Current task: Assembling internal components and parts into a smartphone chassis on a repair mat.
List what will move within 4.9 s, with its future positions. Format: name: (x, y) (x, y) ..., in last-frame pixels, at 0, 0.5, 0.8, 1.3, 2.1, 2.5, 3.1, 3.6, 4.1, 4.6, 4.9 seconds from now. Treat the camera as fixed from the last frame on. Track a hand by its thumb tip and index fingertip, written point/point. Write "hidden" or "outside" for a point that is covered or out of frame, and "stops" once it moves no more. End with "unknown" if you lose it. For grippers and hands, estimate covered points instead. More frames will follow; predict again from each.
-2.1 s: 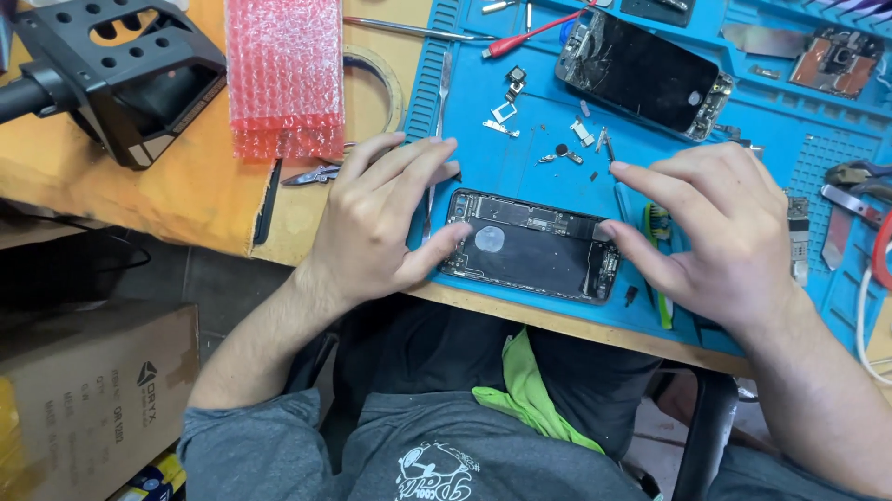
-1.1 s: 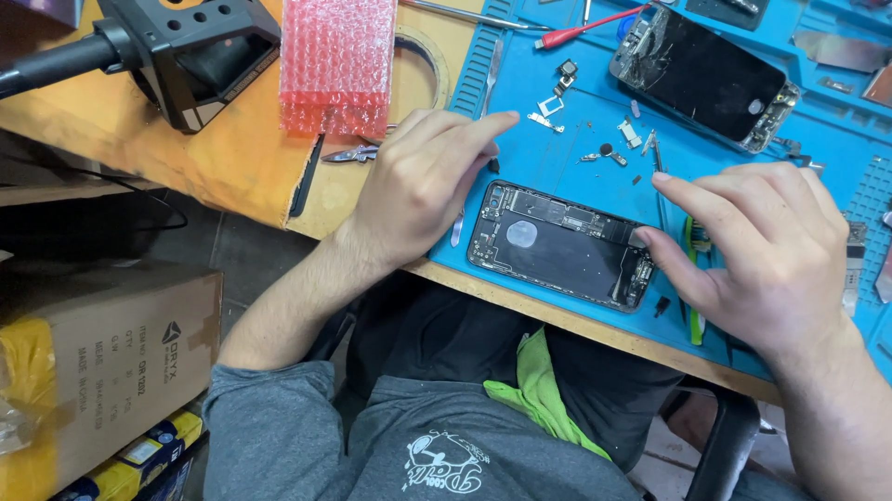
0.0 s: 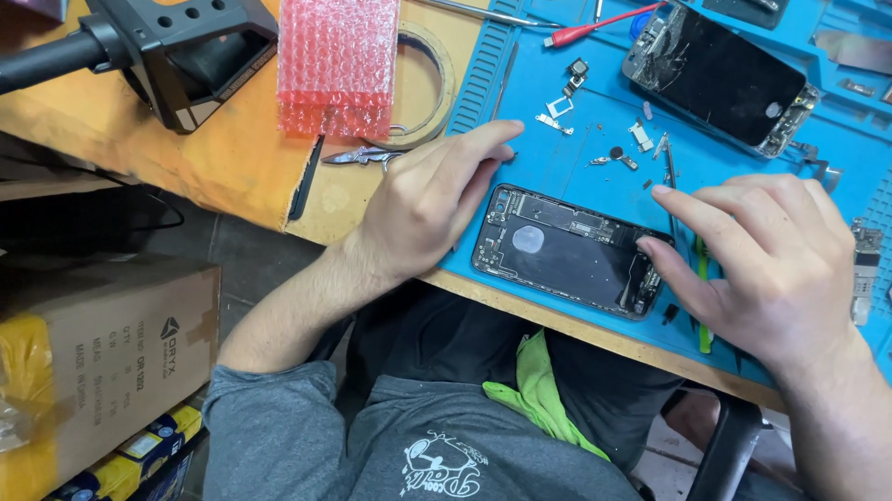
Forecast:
left hand: (498, 159)/(512, 129) (491, 160)/(513, 119) (493, 150)/(514, 102) (499, 137)/(522, 124) (485, 173)/(503, 164) (562, 306)/(583, 218) (550, 295)/(568, 202) (553, 289)/(575, 194) (552, 284)/(575, 197) stops
right hand: (643, 233)/(662, 196) (643, 233)/(666, 195) (640, 232)/(661, 195) (663, 221)/(688, 186) outside (838, 325)/(862, 355) (835, 317)/(860, 321) (736, 276)/(750, 240) (671, 206)/(727, 187) (677, 209)/(701, 171) (654, 189)/(665, 138)

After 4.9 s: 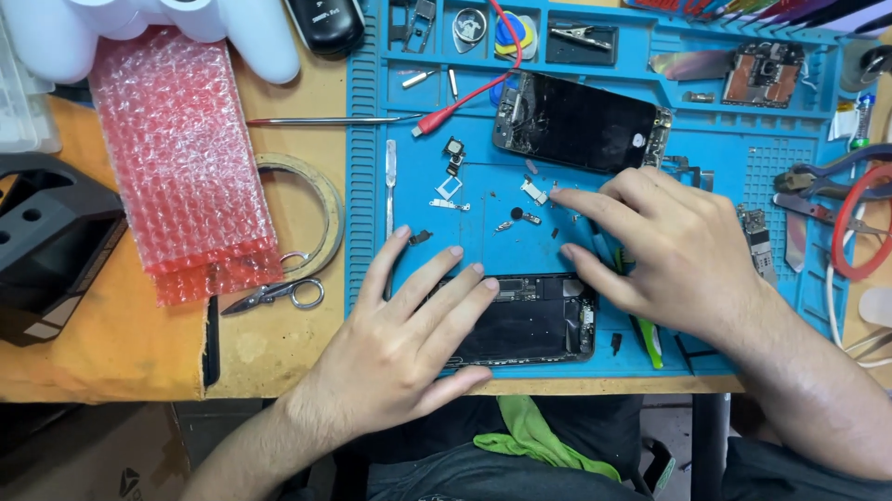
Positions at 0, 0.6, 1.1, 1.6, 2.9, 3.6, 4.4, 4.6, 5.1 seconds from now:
cracked black phone screen: (578, 124) (578, 124) (578, 124) (578, 124) (578, 124) (585, 123) (628, 107) (672, 92) (666, 98)
left hand: (497, 367)/(495, 285) (495, 369)/(490, 288) (491, 373)/(488, 288) (483, 386)/(431, 277) (489, 369)/(447, 274) (488, 365)/(449, 276) (492, 362)/(457, 281) (500, 369)/(473, 305) (585, 163)/(536, 39)
right hand: (564, 243)/(558, 193) (550, 233)/(557, 188) (546, 173)/(550, 172) (545, 171)/(558, 172) (541, 242)/(547, 247) (593, 180)/(628, 66) (639, 169)/(730, 32) (684, 179)/(781, 26) (764, 191)/(698, 94)

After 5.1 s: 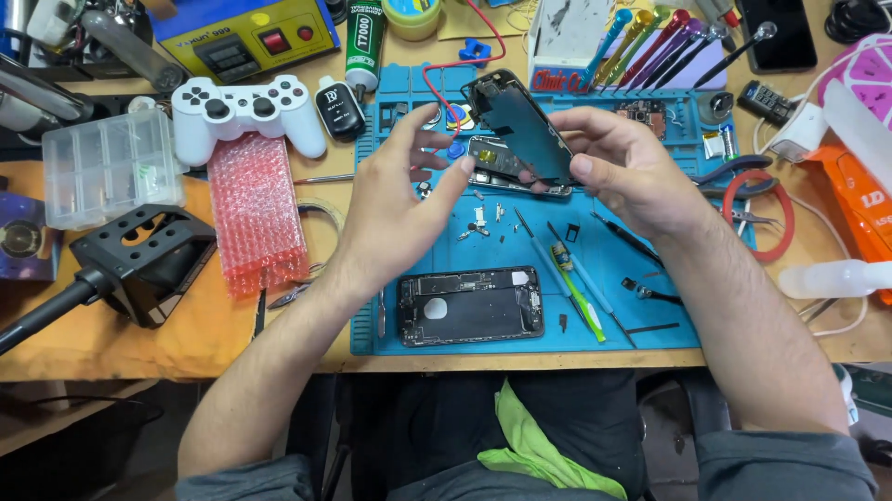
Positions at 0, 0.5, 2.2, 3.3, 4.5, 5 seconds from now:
black phone chassis: (470, 306) (470, 306) (463, 309) (506, 205) (504, 165) (501, 158)
cracked black phone screen: (520, 128) (508, 149) hidden (372, 195) stops
left hand: (467, 161)/(439, 106) (457, 165)/(449, 153) unknown
right hand: (572, 165)/(541, 124) (557, 149)/(516, 163) (458, 354)/(438, 262) (521, 226)/(526, 196) (482, 235)/(516, 159) (499, 226)/(524, 151)

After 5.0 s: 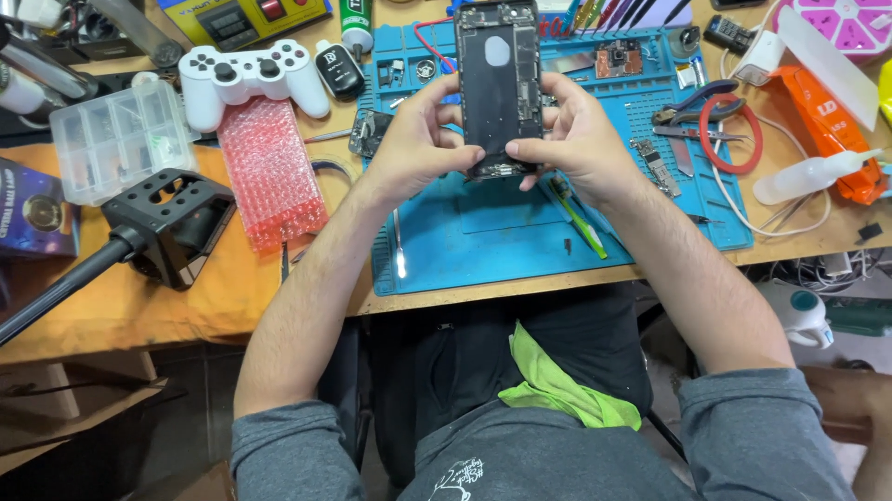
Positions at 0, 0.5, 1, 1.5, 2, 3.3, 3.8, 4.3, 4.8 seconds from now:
black phone chassis: (499, 90) (484, 87) (490, 89) (463, 119) (467, 126) (466, 120) (459, 114) (460, 116) (481, 140)
small black SIM tray: (565, 163) (565, 163) (565, 163) (565, 163) (567, 167) (514, 119) (510, 117) (516, 118) (532, 120)
left hand: (486, 150)/(485, 83) (484, 141)/(464, 82) (480, 113)/(473, 81) (495, 124)/(480, 106) (486, 129)/(485, 110) (507, 143)/(452, 83) (498, 142)/(431, 78) (501, 140)/(442, 74) (495, 152)/(497, 117)
right hand: (507, 144)/(521, 77) (557, 109)/(544, 107) (523, 143)/(514, 129) (585, 148)/(583, 137) (573, 172)/(574, 164) (520, 122)/(527, 108) (518, 120)/(527, 104) (524, 121)/(532, 106) (544, 129)/(537, 136)

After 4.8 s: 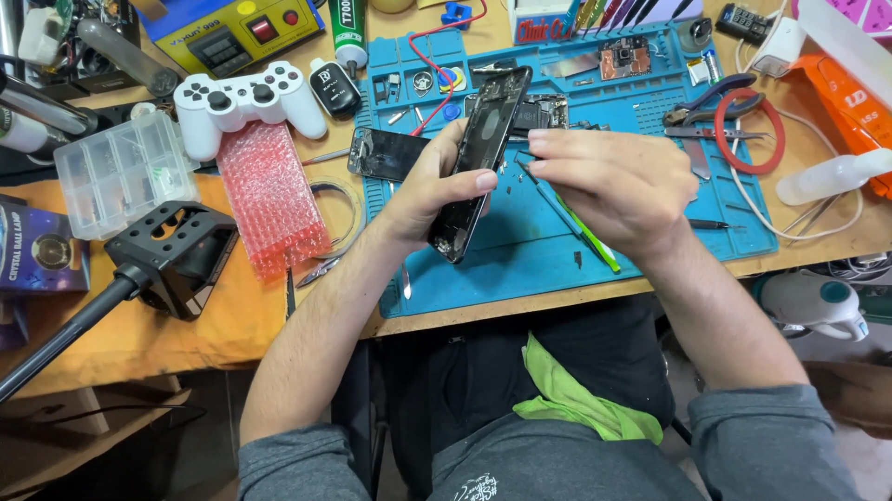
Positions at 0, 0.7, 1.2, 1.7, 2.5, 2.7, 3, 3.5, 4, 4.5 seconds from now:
black phone chassis: (479, 161) (486, 166) (499, 168) (503, 169) (501, 169) (501, 171) (498, 189) (495, 181) (506, 191) (508, 187)
small black SIM tray: (530, 147) (535, 149) (542, 166) (542, 170) (542, 170) (543, 170) (531, 176) (519, 177) hidden hidden
left hand: (494, 176)/(496, 135) (513, 188)/(493, 128) (527, 206)/(484, 134) (525, 208)/(483, 127) (525, 208)/(484, 128) (525, 207)/(487, 128) (510, 212)/(517, 154) (507, 189)/(517, 150) (530, 225)/(513, 150) (529, 223)/(504, 143)
right hand: (543, 155)/(536, 163) (545, 174)/(539, 176) (557, 181)/(540, 180) (546, 172)/(547, 167) (540, 168)/(539, 167) (543, 167)/(543, 165) (524, 181)/(555, 151) (519, 167)/(525, 179) (555, 164)/(546, 190) (552, 166)/(552, 180)

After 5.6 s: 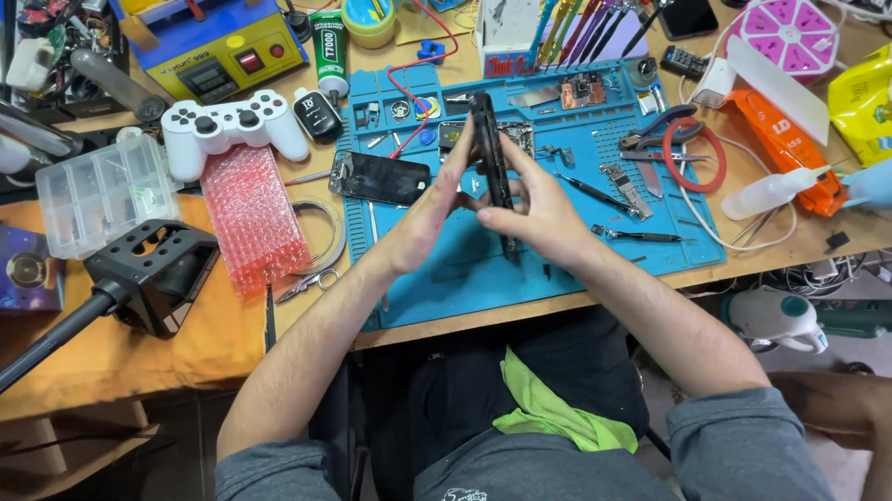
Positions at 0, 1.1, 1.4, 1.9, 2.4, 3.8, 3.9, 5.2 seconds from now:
black phone chassis: (493, 170) (315, 220) (272, 222) (263, 220) stops
silver phone chassis: (486, 142) (486, 142) (486, 142) (486, 142) (480, 141) (486, 141) (487, 141) (488, 190)
black battery with yellow sticker: (468, 138) (468, 138) (468, 138) (468, 138) (471, 139) (486, 255) stops
plain black battery: hidden hidden hidden hidden hidden (473, 124) (471, 126) (413, 260)
left hand: (444, 170)/(474, 119) (553, 371)/(554, 370) (537, 445)/(525, 434) (495, 318)/(484, 326) (442, 102)/(444, 105) (460, 146)/(454, 135) (451, 150)/(442, 139) (487, 168)/(494, 189)
right hand: (476, 217)/(493, 136) (318, 269)/(308, 185) (256, 256)/(256, 196) (451, 152)/(442, 121) (477, 159)/(465, 121) (532, 134)/(524, 94) (527, 153)/(517, 96) (523, 191)/(507, 139)

